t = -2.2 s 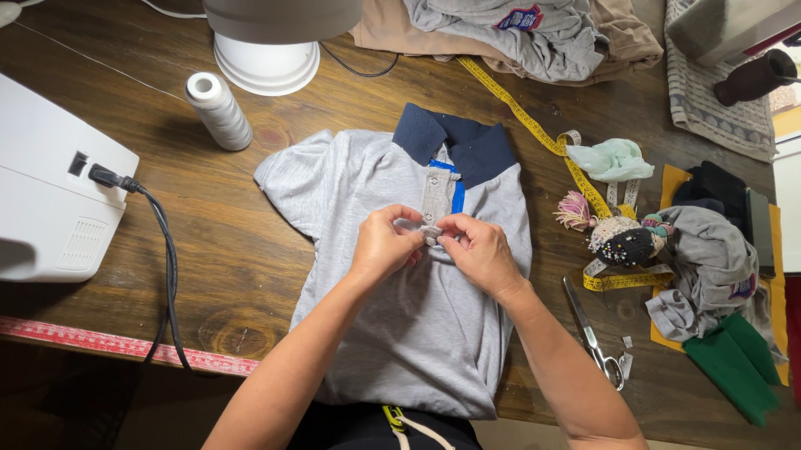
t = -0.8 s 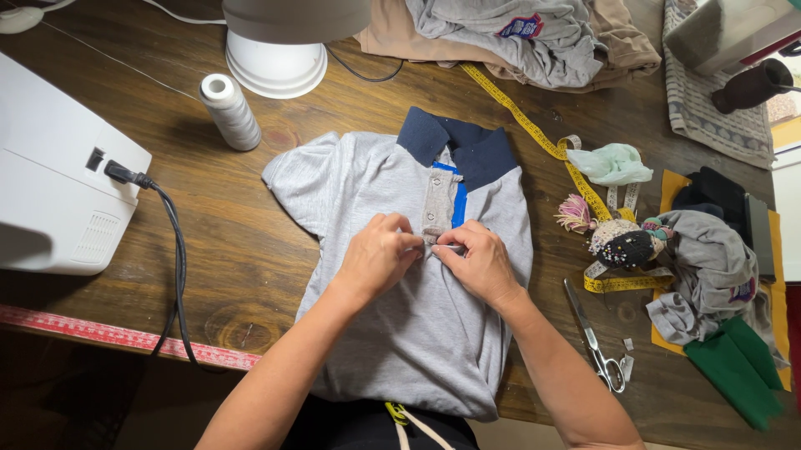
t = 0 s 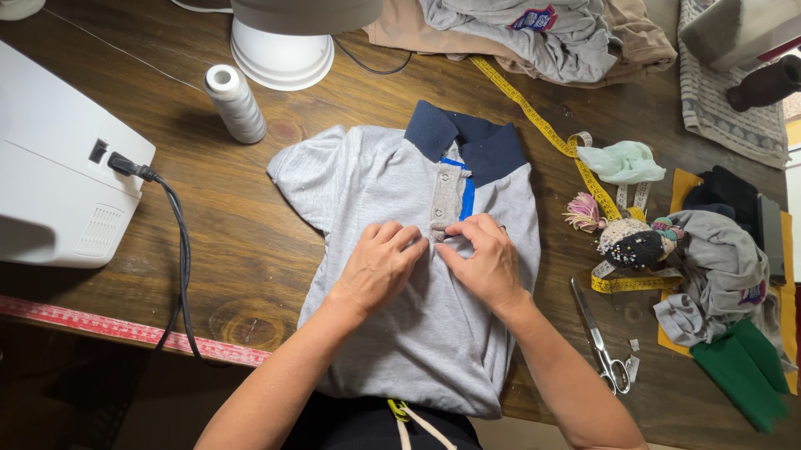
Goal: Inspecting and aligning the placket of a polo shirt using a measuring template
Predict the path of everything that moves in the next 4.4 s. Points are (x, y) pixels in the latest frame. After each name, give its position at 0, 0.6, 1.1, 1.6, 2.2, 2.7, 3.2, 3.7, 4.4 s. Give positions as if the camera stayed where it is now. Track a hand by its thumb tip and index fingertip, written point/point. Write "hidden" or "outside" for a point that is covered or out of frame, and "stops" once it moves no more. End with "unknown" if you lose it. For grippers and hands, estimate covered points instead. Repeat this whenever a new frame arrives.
left hand: (419, 250)/(422, 247) (421, 249)/(422, 244) (430, 239)/(427, 241) (427, 240)/(422, 242) (428, 245)/(424, 249) (436, 252)/(432, 257) (434, 248)/(428, 254) (428, 247)/(431, 245) (429, 231)/(431, 235)
right hand: (441, 245)/(447, 234) (444, 239)/(437, 237) (445, 246)/(442, 232) (451, 242)/(451, 230) (465, 233)/(462, 223) (464, 214)/(462, 205) (467, 231)/(465, 225) (455, 249)/(459, 246) (451, 252)/(442, 251)

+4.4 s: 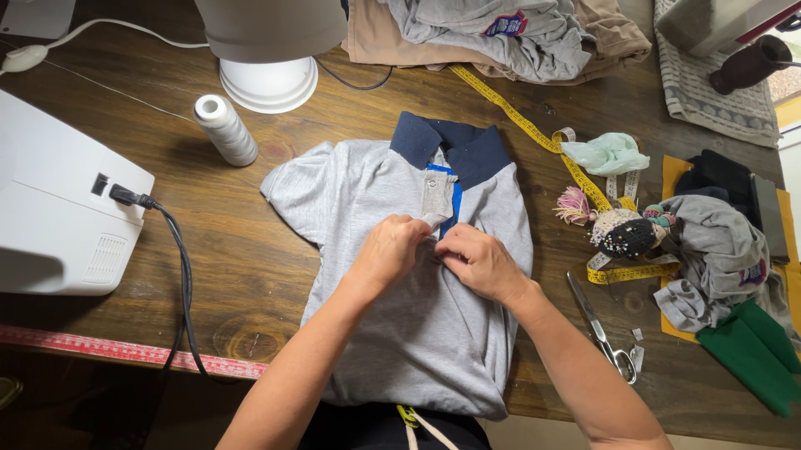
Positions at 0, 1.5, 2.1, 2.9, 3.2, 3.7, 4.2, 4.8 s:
left hand: (420, 235)/(423, 239) (396, 240)/(398, 239) (419, 251)/(412, 253) (413, 263)/(422, 254) (414, 264)/(421, 255) (427, 252)/(425, 241) (412, 260)/(416, 263) (424, 248)/(421, 246)
right hand: (443, 254)/(433, 253) (433, 250)/(431, 247) (432, 252)/(428, 246) (429, 246)/(436, 247) (440, 245)/(443, 243) (445, 243)/(449, 226) (452, 243)/(440, 248) (452, 251)/(447, 228)

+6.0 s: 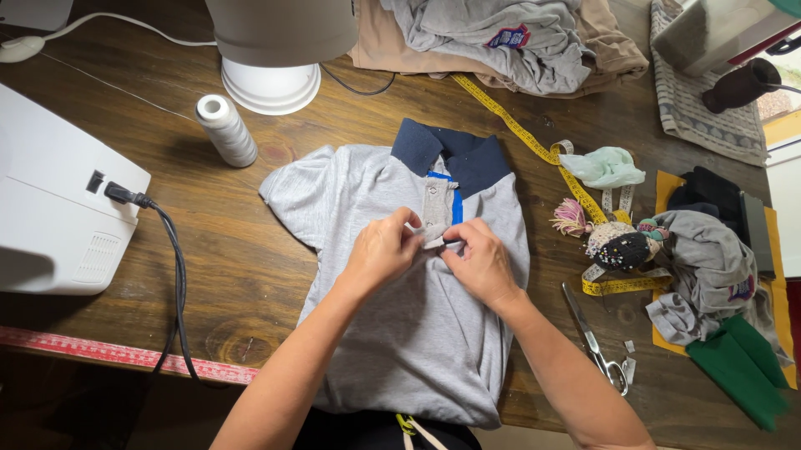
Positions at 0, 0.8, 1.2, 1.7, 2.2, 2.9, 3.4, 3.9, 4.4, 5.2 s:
left hand: (420, 241)/(415, 228) (432, 338)/(430, 278) (418, 290)/(421, 266) (418, 251)/(420, 254) (410, 249)/(415, 232) (421, 248)/(411, 211) (406, 246)/(409, 223) (412, 260)/(416, 256) (422, 252)/(416, 256) (416, 253)/(417, 255)
right hand: (446, 252)/(447, 239) (449, 276)/(445, 256) (448, 250)/(442, 245) (444, 248)/(437, 221) (439, 258)/(434, 258) (433, 258)/(428, 256) (428, 255)/(425, 250) (435, 250)/(426, 247) (440, 269)/(431, 264) (431, 260)/(426, 252)

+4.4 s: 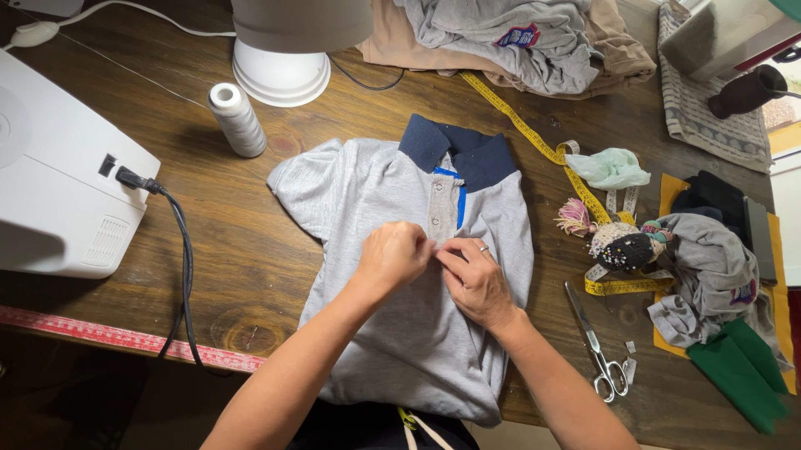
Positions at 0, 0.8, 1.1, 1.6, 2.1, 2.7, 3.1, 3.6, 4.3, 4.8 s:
left hand: (426, 245)/(420, 249) (420, 245)/(421, 248) (418, 245)/(418, 247) (425, 233)/(423, 230) (425, 245)/(428, 229) (429, 249)/(431, 235) (429, 242)/(432, 234) (422, 244)/(428, 238) (420, 248)/(425, 250) (419, 246)/(422, 219)
right hand: (444, 262)/(435, 257) (435, 253)/(430, 245) (437, 254)/(432, 247) (446, 250)/(435, 243) (444, 249)/(439, 240) (444, 245)/(440, 239) (442, 244)/(441, 237) (452, 245)/(444, 244) (452, 254)/(441, 250) (447, 253)/(447, 230)

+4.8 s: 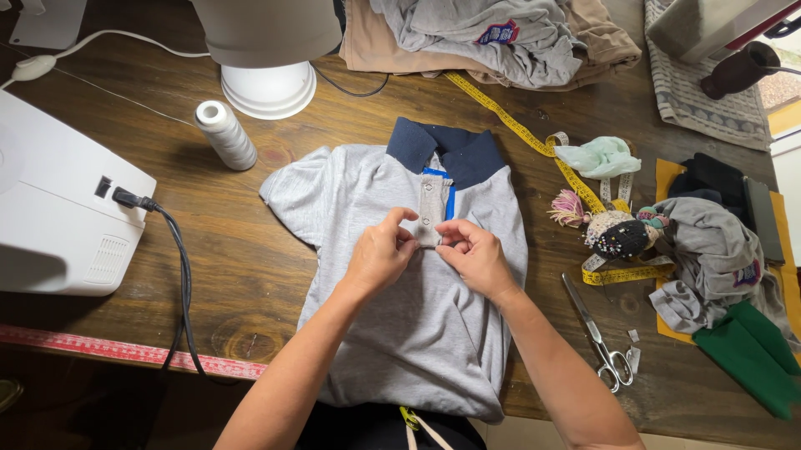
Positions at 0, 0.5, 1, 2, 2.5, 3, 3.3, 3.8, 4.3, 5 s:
left hand: (412, 245)/(413, 219) (417, 250)/(423, 226) (418, 251)/(424, 241) (416, 246)/(420, 245) (418, 252)/(421, 240) (419, 245)/(419, 244) (418, 247)/(419, 247) (421, 245)/(422, 242) (420, 247)/(423, 242) (428, 244)/(416, 223)

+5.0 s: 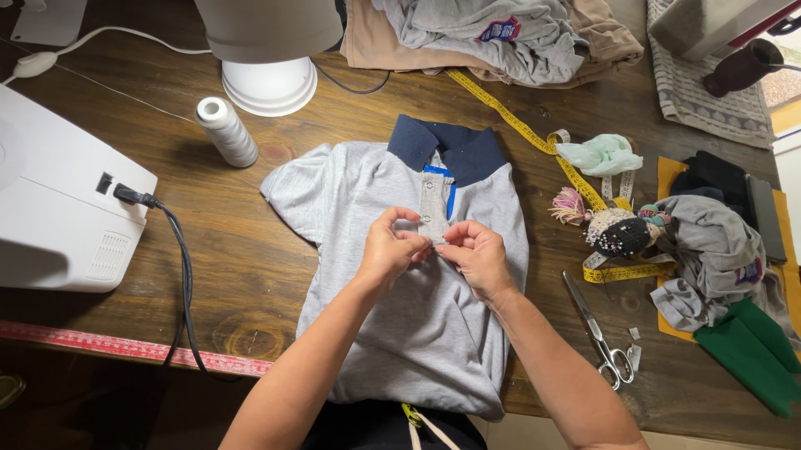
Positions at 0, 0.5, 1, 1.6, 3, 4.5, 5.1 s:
left hand: (429, 242)/(417, 221) (425, 243)/(427, 229) (424, 245)/(428, 230) (398, 229)/(404, 221) (405, 247)/(413, 239) (422, 250)/(418, 253) (408, 251)/(410, 251)
right hand: (437, 249)/(444, 236) (441, 246)/(439, 237) (434, 242)/(437, 230) (434, 243)/(435, 234) (438, 252)/(433, 239) (432, 254)/(423, 247) (436, 263)/(421, 250)

